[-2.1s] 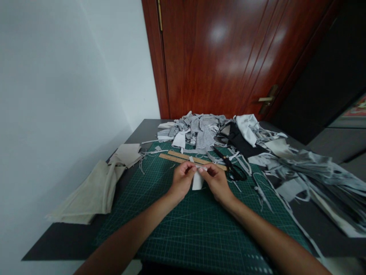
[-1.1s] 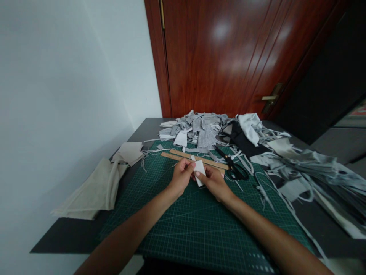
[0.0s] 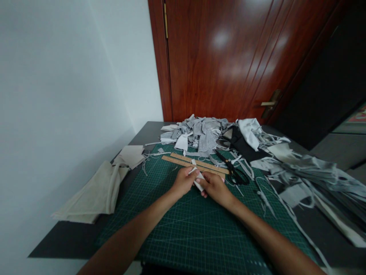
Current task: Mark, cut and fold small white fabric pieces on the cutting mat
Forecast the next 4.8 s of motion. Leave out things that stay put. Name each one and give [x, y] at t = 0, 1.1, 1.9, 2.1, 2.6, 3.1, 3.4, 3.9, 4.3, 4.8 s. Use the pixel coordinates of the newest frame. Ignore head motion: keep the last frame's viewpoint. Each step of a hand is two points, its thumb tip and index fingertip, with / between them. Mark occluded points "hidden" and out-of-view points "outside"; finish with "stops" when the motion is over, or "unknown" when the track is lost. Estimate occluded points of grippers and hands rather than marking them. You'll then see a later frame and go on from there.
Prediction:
small off-white fabric piece: [198, 180] [318, 160] [305, 161] stops
black cloth piece: [244, 146] [244, 146] [244, 146] [244, 146] [244, 146] [244, 146] [243, 136] [232, 134] [217, 135] [213, 138]
left hand: [200, 168]/[198, 176] [184, 159]/[182, 167] [179, 158]/[178, 165] [181, 159]/[179, 166] [173, 153]/[168, 164] [178, 155]/[170, 165] [178, 155]/[171, 164] stops
right hand: [195, 180]/[196, 182] [304, 152]/[309, 150] [228, 157]/[231, 158] [223, 162]/[222, 162] [226, 159]/[225, 161] [234, 151]/[235, 157] [232, 152]/[238, 156] [240, 145]/[237, 144] [219, 150]/[216, 144] [252, 157]/[253, 151]

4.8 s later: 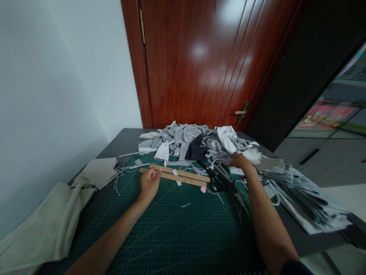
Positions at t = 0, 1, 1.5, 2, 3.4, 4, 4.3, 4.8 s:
light grey fabric piece: [236, 170] [186, 159] [164, 177] [173, 183] [176, 202] stops
wooden ruler: [174, 178] [174, 178] [174, 178] [174, 178] [174, 178] [174, 178] [172, 181] [176, 171]
left hand: [160, 169]/[152, 180] [162, 169]/[176, 174] [168, 173]/[168, 170] [172, 176]/[171, 172] [164, 207]/[167, 194] [161, 208]/[166, 192] [161, 210]/[166, 188] [161, 209]/[167, 187]
right hand: [231, 164]/[232, 157] [205, 155]/[206, 158] [175, 172]/[179, 174] [187, 179]/[183, 184] [186, 195]/[190, 199] [191, 186]/[192, 189] [195, 185]/[195, 184] [189, 182]/[188, 184]

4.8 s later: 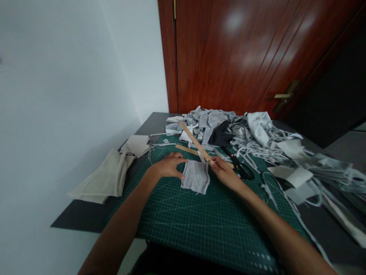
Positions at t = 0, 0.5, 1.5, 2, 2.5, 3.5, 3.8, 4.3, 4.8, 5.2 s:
light grey fabric piece: [196, 176] [196, 176] [194, 174] [194, 172] [195, 174] [202, 174] [206, 169] stops
wooden ruler: [200, 147] [192, 164] [195, 167] stops
left hand: [183, 179]/[189, 163] [181, 185]/[189, 163] [183, 183]/[184, 170] [185, 184]/[184, 174] [189, 185]/[189, 177] [195, 173]/[198, 170] [196, 168]/[196, 168] [201, 169]/[205, 165] [198, 162]/[197, 166] [199, 168]/[204, 158]
right hand: [211, 161]/[209, 163] [207, 176]/[205, 177] [189, 191]/[188, 187] [194, 184]/[193, 188] [190, 187]/[188, 185] [204, 167]/[203, 169] [213, 161]/[211, 162] [210, 160]/[210, 162] [214, 158]/[215, 160] [211, 160]/[213, 160]

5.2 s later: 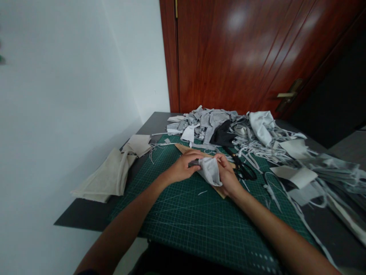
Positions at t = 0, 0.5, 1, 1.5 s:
light grey fabric piece: [210, 170] [204, 172] [196, 171] [193, 176]
left hand: [201, 168]/[205, 158] [202, 158]/[200, 159] [199, 167]/[200, 165] [200, 164]/[196, 164]
right hand: [212, 160]/[214, 160] [204, 167]/[205, 160] [203, 169]/[209, 155] [201, 171]/[202, 164]

